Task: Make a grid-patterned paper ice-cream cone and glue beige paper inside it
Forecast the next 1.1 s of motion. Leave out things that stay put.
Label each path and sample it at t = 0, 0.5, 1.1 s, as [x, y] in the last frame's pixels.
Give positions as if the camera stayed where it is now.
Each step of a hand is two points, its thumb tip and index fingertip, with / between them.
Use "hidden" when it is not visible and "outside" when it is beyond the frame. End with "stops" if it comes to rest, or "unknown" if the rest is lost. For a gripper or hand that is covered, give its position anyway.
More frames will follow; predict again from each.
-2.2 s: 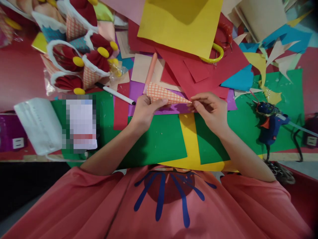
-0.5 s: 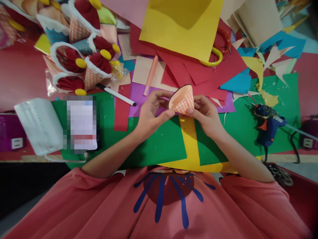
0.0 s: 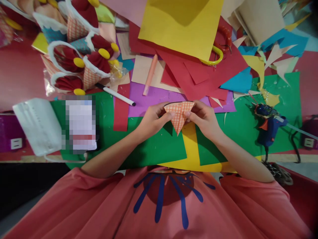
left hand: [177, 112]/[178, 112] [175, 111]/[176, 117] [188, 122]/[184, 113]

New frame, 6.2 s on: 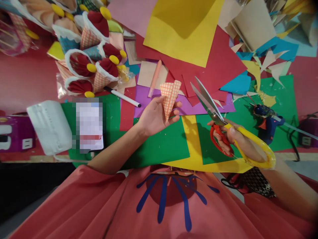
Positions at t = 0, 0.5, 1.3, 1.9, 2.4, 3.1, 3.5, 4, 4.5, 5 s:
grid-patterned paper cone: [170, 96] [168, 95] [172, 95] [179, 109] [177, 99] [182, 106] [181, 106] [180, 106] [179, 106] [177, 105]
scissors with red and yellow handles: [226, 127] [224, 127] [223, 128] hidden hidden [219, 132] stops
left hand: [168, 96]/[176, 98] [171, 98]/[174, 98] [179, 111]/[174, 96] [181, 121]/[177, 102] [182, 113]/[177, 98] [186, 121]/[183, 103] [188, 120]/[184, 103] [186, 121]/[184, 110] [182, 120]/[183, 112] [178, 119]/[182, 109]

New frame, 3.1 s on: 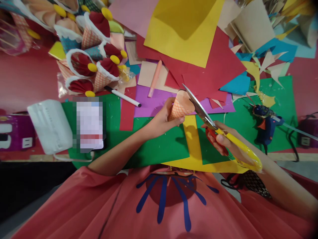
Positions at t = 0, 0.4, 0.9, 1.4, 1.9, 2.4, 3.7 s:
left hand: [186, 121]/[182, 103] [188, 120]/[184, 103] [186, 121]/[184, 110] [182, 119]/[183, 112] [178, 119]/[182, 109] [177, 123]/[186, 114] [176, 118]/[183, 113]

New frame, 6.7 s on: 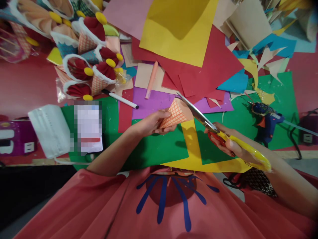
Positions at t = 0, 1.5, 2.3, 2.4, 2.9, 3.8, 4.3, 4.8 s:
grid-patterned paper cone: [177, 114] [173, 103] [176, 99] [175, 99] [179, 107] [178, 108] [179, 110] [182, 105]
scissors with red and yellow handles: [222, 135] [222, 94] [206, 63] stops
left hand: [176, 113]/[177, 122] [177, 103]/[176, 101] [179, 107]/[170, 100] [179, 108]/[169, 99] [180, 114]/[179, 101] [182, 110]/[178, 102] [177, 105]/[176, 109] [186, 114]/[182, 114]
right hand: [222, 139]/[204, 134] [210, 100]/[213, 92] [210, 67]/[211, 47] [201, 73]/[198, 61] [186, 104]/[186, 96] [181, 106]/[186, 110] [180, 108]/[189, 112] [184, 102]/[192, 108]

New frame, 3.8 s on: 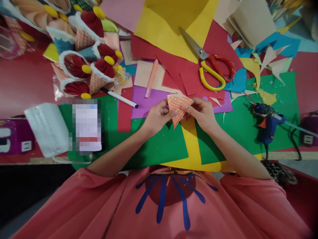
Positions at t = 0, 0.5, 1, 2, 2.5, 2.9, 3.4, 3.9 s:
grid-patterned paper cone: [178, 108] [179, 110] [183, 105] [181, 104] [172, 93] [172, 90] [170, 89] [155, 72]
folded roll of beige paper: [253, 21] [253, 21] [253, 21] [253, 21] [253, 21] [250, 17] [258, 3] [209, 64]
left hand: [182, 110]/[178, 102] [177, 104]/[176, 109] [186, 114]/[183, 114] [181, 113]/[178, 108] [172, 103]/[168, 86] [173, 105]/[173, 92] [168, 103]/[171, 100] [160, 93]/[163, 86]
right hand: [181, 106]/[187, 110] [180, 108]/[189, 112] [185, 102]/[192, 108] [186, 107]/[189, 110] [203, 85]/[204, 107] [248, 31]/[270, 7] [247, 34]/outside [205, 78]/[208, 61]

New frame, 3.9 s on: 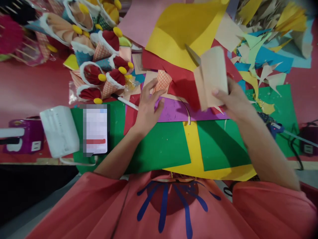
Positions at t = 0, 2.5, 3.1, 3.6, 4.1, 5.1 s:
grid-patterned paper cone: [162, 82] [163, 74] stops
folded roll of beige paper: [212, 78] hidden [232, 102] [198, 123] [191, 125] [205, 121]
torn beige paper piece: hidden [172, 117] [176, 94] [172, 90] stops
left hand: [166, 100]/[169, 94] [170, 102]/[167, 112] [173, 110]/[168, 85] [179, 111]/[175, 113] [166, 106]/[164, 108] [175, 102]/[169, 112]

